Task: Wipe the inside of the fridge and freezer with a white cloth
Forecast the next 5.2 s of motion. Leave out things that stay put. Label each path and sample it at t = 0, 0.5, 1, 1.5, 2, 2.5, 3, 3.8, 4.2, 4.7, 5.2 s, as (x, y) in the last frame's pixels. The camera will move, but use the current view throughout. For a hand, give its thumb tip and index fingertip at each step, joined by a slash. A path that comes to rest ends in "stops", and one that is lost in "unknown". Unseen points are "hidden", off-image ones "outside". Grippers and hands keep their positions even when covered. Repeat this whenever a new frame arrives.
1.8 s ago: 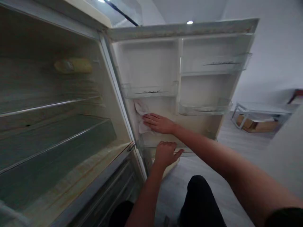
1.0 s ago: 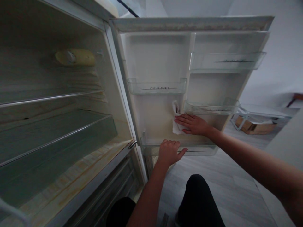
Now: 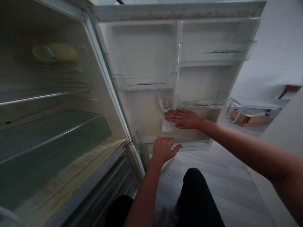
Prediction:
white cloth: (168, 118) (194, 119) (184, 120) (144, 131) (144, 133) (177, 130) (166, 127) (175, 134) (148, 140) (142, 140) (188, 138)
left hand: (181, 145)/(173, 146) (180, 145)/(172, 146) (181, 144)/(173, 145) (181, 145)/(173, 145) (181, 146)/(173, 145) (180, 147)/(172, 147) (180, 146)/(172, 146) (181, 147)/(173, 145) (180, 148)/(173, 145) (148, 148)/(142, 140) (149, 148)/(143, 141)
right hand: (176, 126)/(166, 120) (199, 120)/(188, 114) (187, 122)/(180, 118) (153, 135)/(140, 128) (152, 135)/(144, 136) (185, 134)/(177, 137) (177, 137)/(167, 132) (176, 136)/(173, 136) (153, 142)/(160, 145) (147, 150)/(145, 152) (197, 140)/(195, 142)

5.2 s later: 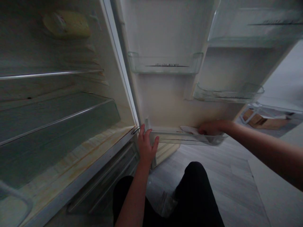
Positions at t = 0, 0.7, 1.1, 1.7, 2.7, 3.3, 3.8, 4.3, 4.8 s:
white cloth: (196, 132) (155, 129) (183, 130) (167, 120) (161, 131) (204, 127) (165, 127) (177, 133) (204, 126)
fridge door with clear shelves: (201, 66) (198, 67) (200, 66) (200, 67) (198, 66) (195, 65) stops
left hand: (157, 137)/(152, 130) (158, 136)/(153, 129) (158, 136)/(153, 129) (160, 136)/(153, 127) (162, 131)/(161, 127) (170, 128)/(165, 131) (168, 127)/(165, 131) (168, 133)/(161, 133) (168, 131)/(161, 133)
right hand: (206, 136)/(204, 137) (152, 133)/(150, 137) (194, 140)/(193, 137) (178, 123)/(178, 122) (166, 135)/(166, 130) (207, 126)/(205, 120) (166, 129)/(167, 125) (175, 133)/(180, 125) (206, 123)/(205, 121)

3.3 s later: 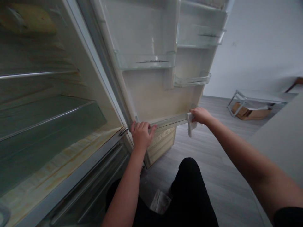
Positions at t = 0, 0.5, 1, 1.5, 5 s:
white cloth: (191, 123) (153, 126) (165, 131) (190, 122) (229, 112)
left hand: (156, 126)/(151, 130) (153, 126)/(151, 130) (153, 132)/(148, 132) (153, 130)/(148, 132) (141, 135)/(139, 137)
right hand: (194, 121)/(192, 116) (153, 128)/(155, 124) (163, 131)/(167, 123) (192, 118)/(192, 117) (232, 113)/(237, 111)

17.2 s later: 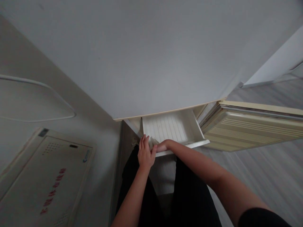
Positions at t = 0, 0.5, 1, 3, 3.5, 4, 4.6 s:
white cloth: hidden (188, 138) (149, 138) hidden hidden (191, 140) (186, 130)

